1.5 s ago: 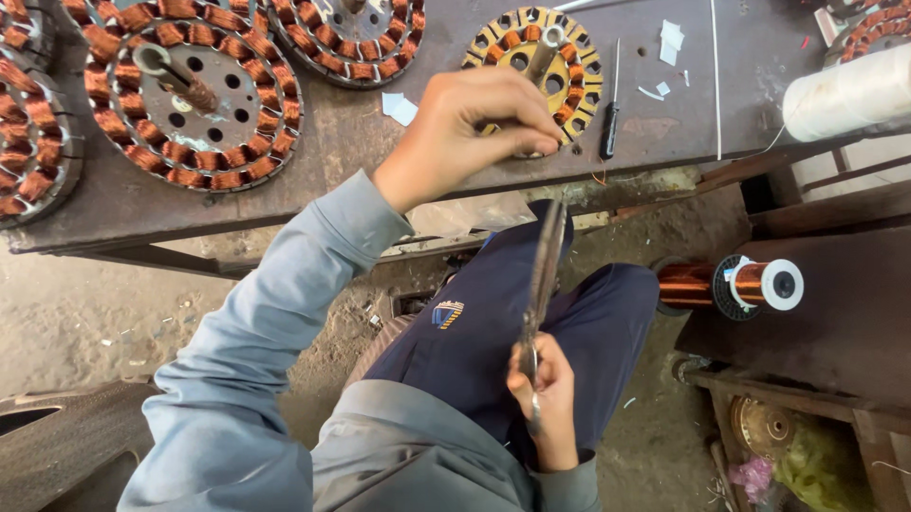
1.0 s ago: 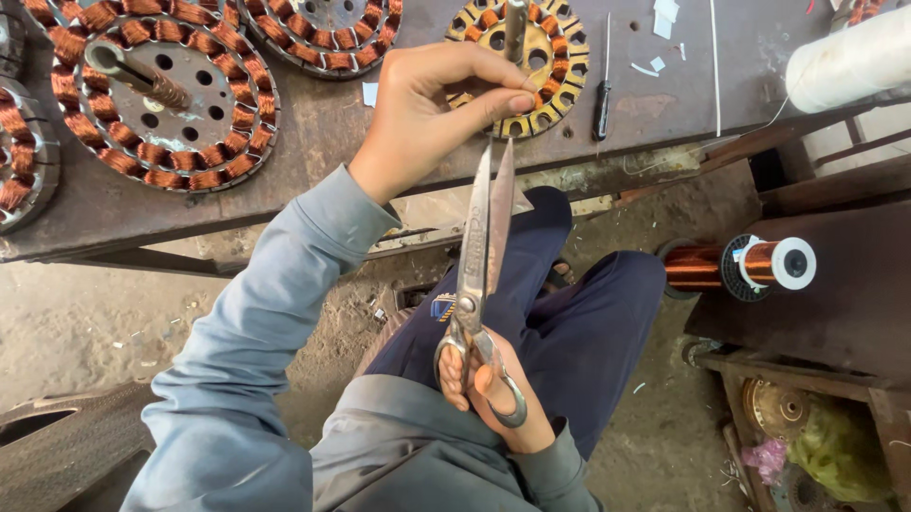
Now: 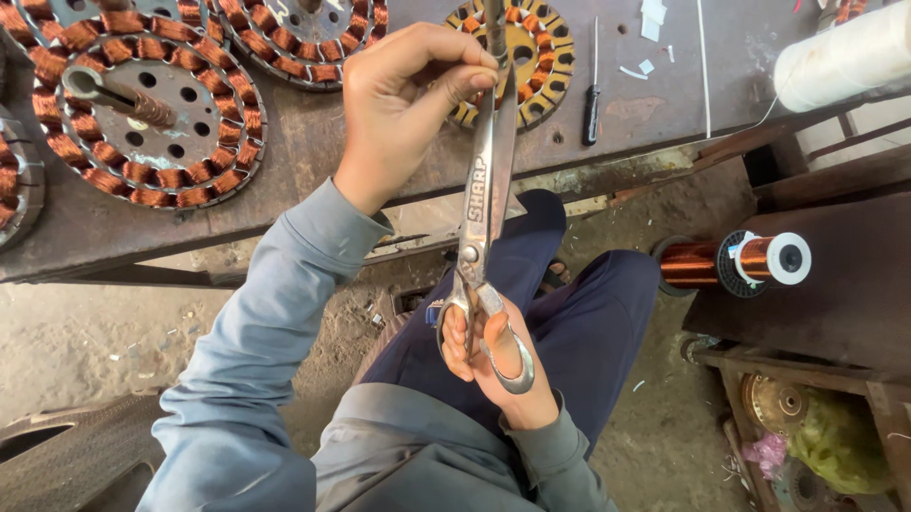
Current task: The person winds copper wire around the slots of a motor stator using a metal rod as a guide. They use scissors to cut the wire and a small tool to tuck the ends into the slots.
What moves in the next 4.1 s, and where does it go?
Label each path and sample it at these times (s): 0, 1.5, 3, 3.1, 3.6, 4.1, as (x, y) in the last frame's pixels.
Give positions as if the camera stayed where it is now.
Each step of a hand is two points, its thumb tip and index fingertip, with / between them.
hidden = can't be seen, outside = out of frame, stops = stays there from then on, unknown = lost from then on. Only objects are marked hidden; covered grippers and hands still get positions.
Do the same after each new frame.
large metal scissors: (477, 249) (501, 214) (468, 367) stops
left hand: (489, 70)/(484, 61) outside (485, 105)/(511, 75) (495, 128)/(515, 96) (520, 132)/(524, 123) (534, 133)/(532, 113)
right hand: (512, 323)/(463, 331) (576, 256)/(478, 300) (613, 415)/(640, 371) (672, 421)/(720, 387) (664, 345)/(706, 338) (593, 151)/(604, 147)

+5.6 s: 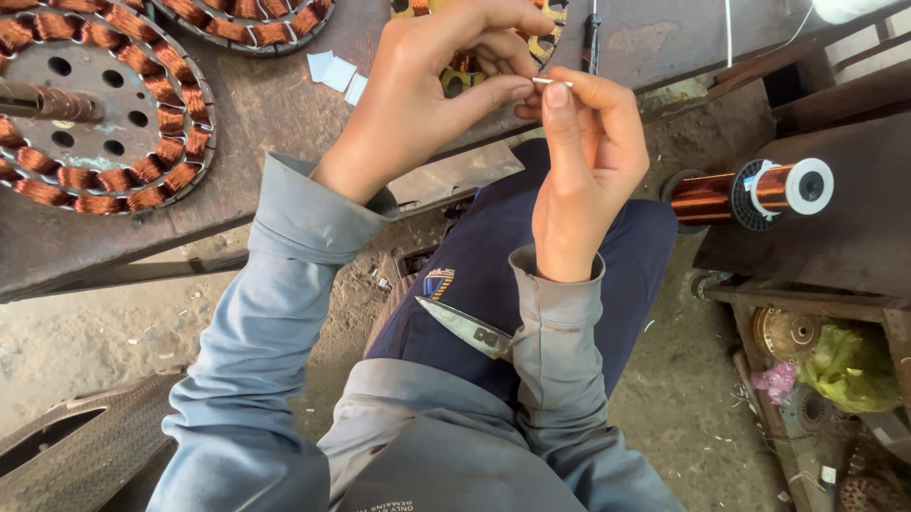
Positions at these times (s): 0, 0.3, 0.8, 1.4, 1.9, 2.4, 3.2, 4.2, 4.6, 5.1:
short white insulating sleeve: (551, 82) (555, 84) (539, 84) (494, 86) (500, 92) (507, 88) (510, 87) (518, 83) (533, 86) (536, 76)
thin copper wire strand: (530, 81) (534, 84) (520, 79) hidden hidden hidden (498, 77) (514, 74) (518, 75) (523, 72)
left hand: (526, 78)/(528, 27) (527, 87)/(527, 31) (502, 77)/(523, 21) (486, 98)/(514, 44) (489, 100)/(514, 55) (492, 93)/(511, 58) (485, 80)/(493, 58) (499, 81)/(503, 56) (500, 83)/(504, 59) (514, 77)/(518, 54)
right hand: (562, 91)/(559, 85) (564, 95)/(564, 82) (541, 96)/(545, 83) (496, 97)/(506, 80) (499, 99)/(510, 87) (503, 97)/(511, 87) (505, 92)/(512, 81) (513, 94)/(527, 85) (529, 95)/(546, 84) (539, 91)/(567, 81)

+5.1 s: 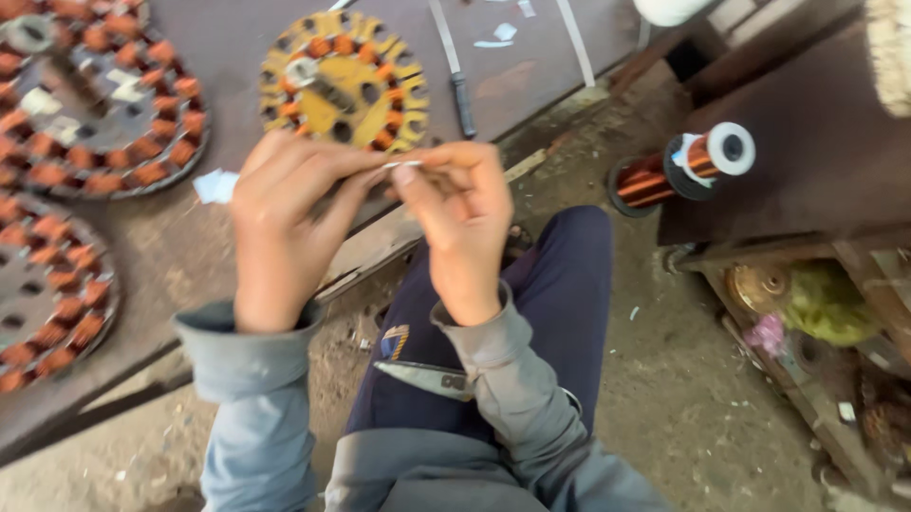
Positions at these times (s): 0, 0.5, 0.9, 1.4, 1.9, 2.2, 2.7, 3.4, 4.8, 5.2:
short white insulating sleeve: (401, 165) (402, 171) (403, 170) (400, 171) (398, 168) (393, 180) (401, 176) (376, 185) (355, 193) (337, 195)
thin copper wire strand: (383, 170) (385, 168) (387, 167) (388, 167) (382, 170) (379, 183) (428, 172) (428, 198) (381, 216) (383, 201)
left hand: (377, 176)/(370, 159) (375, 179)/(361, 165) (378, 175)/(363, 162) (383, 181)/(366, 167) (381, 187)/(372, 157) (388, 197)/(390, 165) (388, 197)/(372, 154) (368, 186)/(355, 165) (374, 203)/(385, 208) (365, 212)/(367, 223)
right hand: (408, 177)/(431, 162) (416, 175)/(435, 164) (419, 175)/(440, 165) (417, 177)/(436, 166) (419, 179)/(425, 162) (419, 180)/(426, 159) (426, 174)/(444, 153) (405, 185)/(418, 162) (382, 217)/(395, 202) (403, 179)/(398, 153)

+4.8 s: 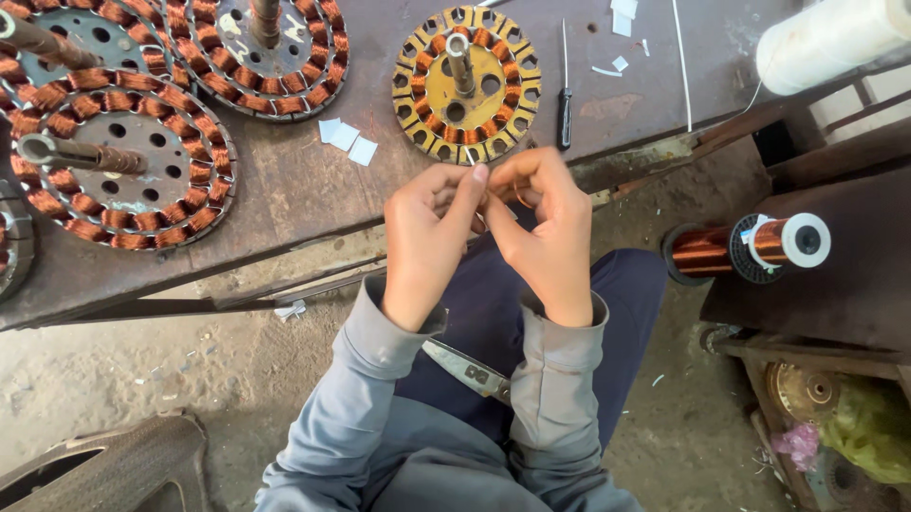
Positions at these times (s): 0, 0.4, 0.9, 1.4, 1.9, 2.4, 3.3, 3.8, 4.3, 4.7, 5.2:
thin copper wire strand: (484, 185) (490, 172) (484, 153) (496, 169) (490, 173) (491, 177) (486, 180) (488, 180) (533, 172) (570, 142) (516, 161)
left hand: (480, 172)/(485, 182) (470, 178)/(465, 190) (453, 160)/(441, 162) (471, 187)/(464, 190) (468, 188)/(463, 191) (464, 188)/(460, 192) (462, 192)/(457, 197) (460, 189)/(456, 196) (461, 195)/(440, 193) (513, 152)/(504, 128) (494, 178)/(488, 164)
right hand: (486, 185)/(504, 174) (515, 156)/(521, 130) (519, 156)/(524, 129) (526, 150)/(536, 123) (515, 147)/(519, 124) (524, 143)/(525, 136) (515, 150)/(520, 124) (531, 145)/(522, 124) (631, 145)/(627, 126) (669, 152)/(668, 137) (556, 170)/(556, 175)

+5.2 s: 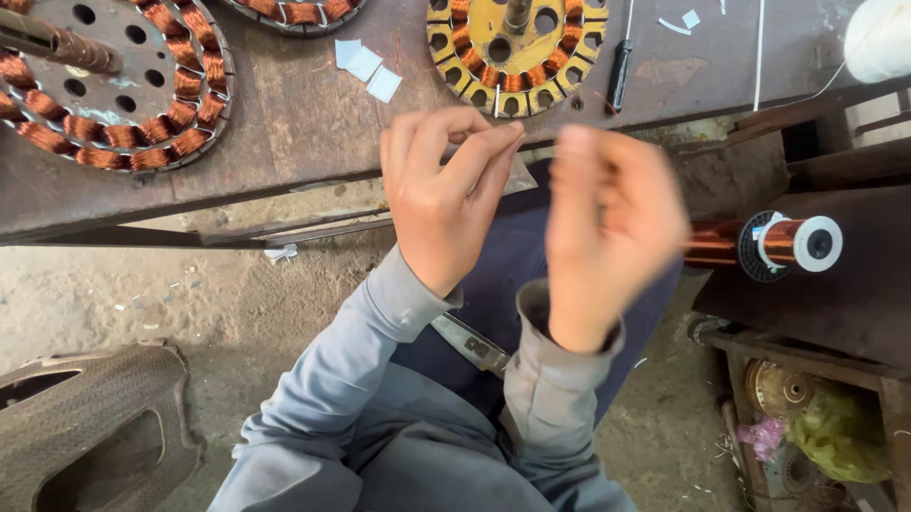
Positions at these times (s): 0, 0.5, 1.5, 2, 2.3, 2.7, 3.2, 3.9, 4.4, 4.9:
thin copper wire strand: (541, 131) (507, 157) (524, 147) (503, 127) (488, 131) (498, 127) (519, 129) (526, 131) (528, 130) (526, 137)
left hand: (511, 146)/(508, 129) (493, 179)/(486, 154) (511, 146)/(502, 125) (495, 131)/(525, 135) (506, 141)/(532, 129) (493, 144)/(526, 124) (505, 146)/(529, 134) (505, 140)/(528, 131) (504, 139)/(525, 129) (505, 145)/(522, 141)
right hand: (589, 149)/(586, 154) (518, 141)/(515, 139) (524, 153)/(530, 148) (497, 138)/(508, 136) (482, 145)/(509, 139) (498, 139)/(505, 134) (525, 136)/(533, 136) (536, 135)/(537, 137) stops

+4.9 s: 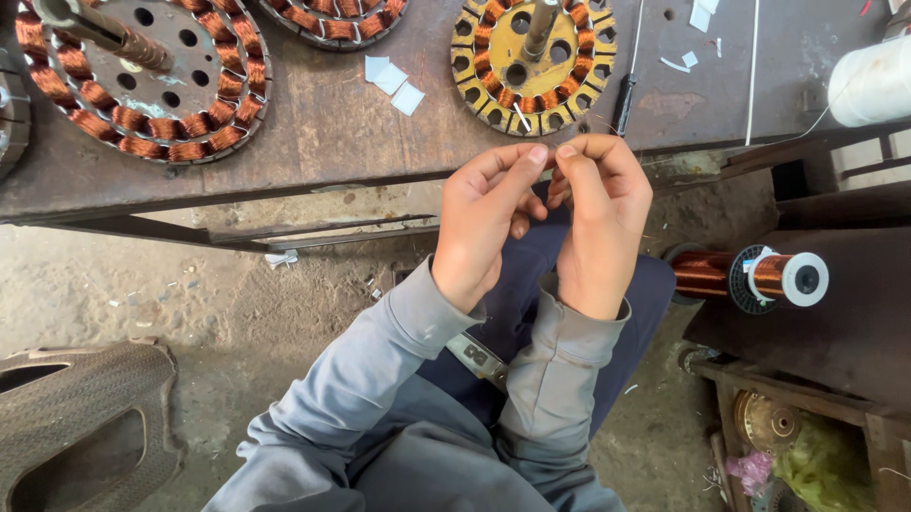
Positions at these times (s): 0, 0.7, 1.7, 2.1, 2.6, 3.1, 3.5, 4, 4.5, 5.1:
thin copper wire strand: (552, 149) (547, 155) (550, 138) (551, 131) (551, 141) (554, 135) (556, 131) (549, 137) (542, 130) (546, 117)
left hand: (533, 155)/(546, 154) (537, 169)/(532, 149) (543, 169)/(560, 141) (536, 152)/(566, 118) (532, 153)/(574, 124) (536, 153)/(575, 120) (539, 146)/(553, 126) (530, 146)/(540, 130) (526, 146)/(554, 101) (527, 121)/(550, 78)
right hand: (568, 148)/(564, 151) (560, 159)/(557, 161) (552, 149)/(567, 139) (554, 143)/(565, 137) (556, 149)/(571, 144) (553, 141)/(570, 139) (551, 134)/(567, 138) (545, 145)/(556, 139) (540, 139)/(546, 139) (541, 133)/(550, 133)

